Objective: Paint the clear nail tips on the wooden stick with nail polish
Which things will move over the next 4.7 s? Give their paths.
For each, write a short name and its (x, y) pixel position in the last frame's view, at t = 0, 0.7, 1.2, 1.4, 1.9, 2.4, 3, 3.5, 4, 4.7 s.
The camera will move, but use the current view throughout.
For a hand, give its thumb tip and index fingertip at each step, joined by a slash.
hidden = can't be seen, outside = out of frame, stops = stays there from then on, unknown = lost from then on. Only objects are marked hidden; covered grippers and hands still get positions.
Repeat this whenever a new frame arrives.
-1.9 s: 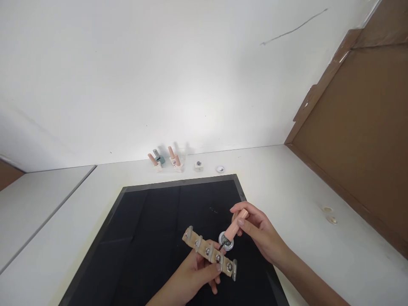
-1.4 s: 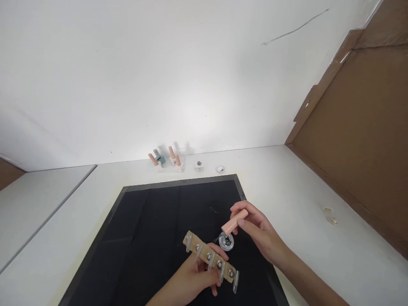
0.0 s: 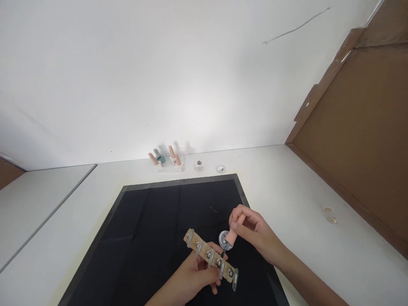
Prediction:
left hand: (227, 272)/(224, 258) (226, 275)/(226, 260) (227, 273)/(225, 258) (226, 272)/(226, 257) (228, 269)/(227, 243) (228, 269)/(228, 244) (227, 269)/(227, 245) (228, 271)/(229, 248) stops
right hand: (229, 220)/(235, 228) (234, 213)/(233, 221) stops

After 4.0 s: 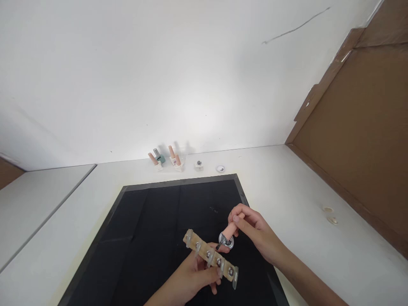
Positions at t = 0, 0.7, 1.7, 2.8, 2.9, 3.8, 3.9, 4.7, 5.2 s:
wooden stick with clear nail tips: (210, 256) (210, 256) (211, 257) (216, 258) (217, 260) (219, 262) (220, 262) (220, 264) (221, 266)
peach-handled nail polish brush: (231, 228) (231, 228) (231, 225) (233, 216) (234, 216) (229, 227) (230, 226) (229, 231) (229, 231)
left hand: (228, 269)/(228, 250) (227, 270)/(228, 252) (228, 273)/(228, 255) (227, 275)/(217, 240) (226, 274)/(220, 243) (225, 265)/(224, 248) (224, 265)/(223, 246) (229, 264)/(227, 247) (227, 268)/(226, 257)
right hand: (232, 214)/(231, 224) (232, 214)/(232, 224) (233, 215)/(231, 222) (233, 213)/(235, 213) (234, 212)/(234, 213) (229, 225)/(231, 227) (230, 225)/(231, 227) (225, 221)/(233, 232) (223, 220)/(230, 235)

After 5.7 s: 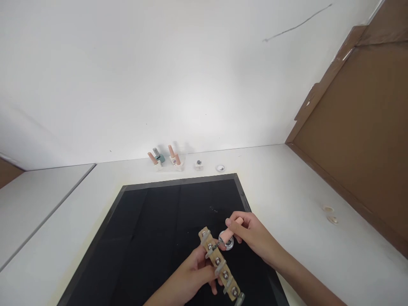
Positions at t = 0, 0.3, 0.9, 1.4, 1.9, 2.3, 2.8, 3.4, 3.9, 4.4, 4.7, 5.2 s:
right hand: (224, 218)/(232, 235) (226, 215)/(234, 233) (228, 225)/(231, 227) (227, 227)/(229, 228) (229, 231)/(233, 232) (229, 237)/(234, 235) (227, 233)/(228, 228) (231, 240)/(231, 235) (232, 241)/(231, 244) (230, 243)/(236, 253) (229, 243)/(239, 257) (228, 241)/(237, 253)

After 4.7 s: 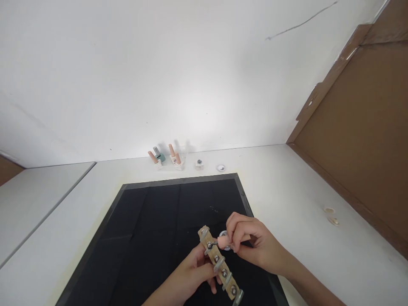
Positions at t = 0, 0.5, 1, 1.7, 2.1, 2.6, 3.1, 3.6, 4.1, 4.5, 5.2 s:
peach-handled nail polish brush: (230, 240) (231, 238) (231, 229) (230, 230) (230, 230) (230, 228) (235, 218) (239, 226) (236, 230) stops
left hand: (227, 266)/(226, 254) (226, 266)/(226, 255) (227, 266)/(226, 249) (227, 266)/(227, 251) (227, 266)/(227, 251) (226, 266)/(226, 251) (224, 267)/(224, 252) (218, 266)/(220, 248) (220, 266)/(221, 247) (219, 267)/(221, 247) (219, 270)/(222, 250)
right hand: (230, 245)/(240, 259) (229, 243)/(237, 255) (232, 232)/(232, 222) (230, 232)/(230, 228) (230, 233)/(229, 227) (230, 231)/(229, 224) (234, 217)/(234, 210) (235, 226)/(231, 217) (236, 233)/(229, 230) (236, 232)/(230, 233) (234, 230)/(232, 233)

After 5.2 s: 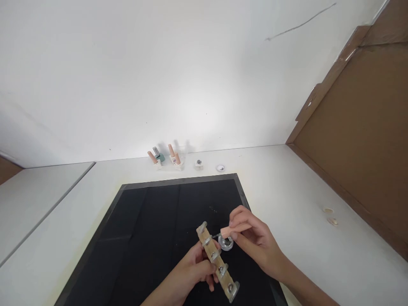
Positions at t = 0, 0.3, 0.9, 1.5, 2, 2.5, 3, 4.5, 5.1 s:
peach-handled nail polish brush: (233, 229) (232, 230) (233, 228) (231, 233) (233, 227) (232, 230) (231, 232) (230, 233) (229, 239)
left hand: (219, 270)/(221, 250) (221, 270)/(223, 251) (220, 271)/(223, 252) (222, 270)/(224, 251) (220, 272)/(222, 251) (218, 272)/(221, 252) (220, 271)/(221, 251) (222, 269)/(222, 252) (228, 273)/(227, 251)
right hand: (234, 230)/(231, 232) (231, 230)/(229, 235) (232, 229)/(230, 234) (230, 231)/(228, 235) (232, 228)/(231, 233) (231, 231)/(233, 237) (232, 232)/(231, 238) (233, 235)/(230, 244) (230, 241)/(230, 247)

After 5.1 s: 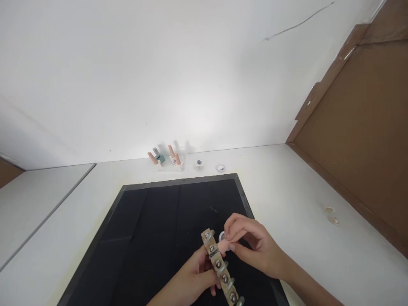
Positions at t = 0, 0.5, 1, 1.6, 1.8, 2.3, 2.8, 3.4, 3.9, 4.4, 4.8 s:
wooden stick with clear nail tips: (221, 269) (220, 271) (221, 270) (221, 271) (220, 269) (216, 258) (212, 251) (214, 252) (214, 248) (217, 251) (220, 257)
peach-handled nail polish brush: (229, 241) (235, 232) (231, 237) (231, 241) (232, 235) (229, 230) (229, 228) (228, 227) (234, 222) (231, 231) (231, 231)
left hand: (229, 274)/(227, 252) (226, 279)/(226, 257) (226, 277)/(226, 255) (227, 276)/(225, 257) (227, 275)/(225, 255) (219, 265)/(221, 249) (218, 252)/(217, 240) (220, 253)/(220, 245) (218, 248)/(219, 242) (221, 252)/(220, 251) (225, 256)/(223, 256)
right hand: (230, 242)/(230, 248) (234, 228)/(235, 231) (231, 239)/(228, 240) (232, 241)/(232, 247) (229, 237)/(232, 244) (230, 233)/(228, 238) (233, 228)/(227, 227) (232, 226)/(228, 223) (237, 218)/(236, 209) (232, 222)/(232, 216) (228, 224)/(232, 222)

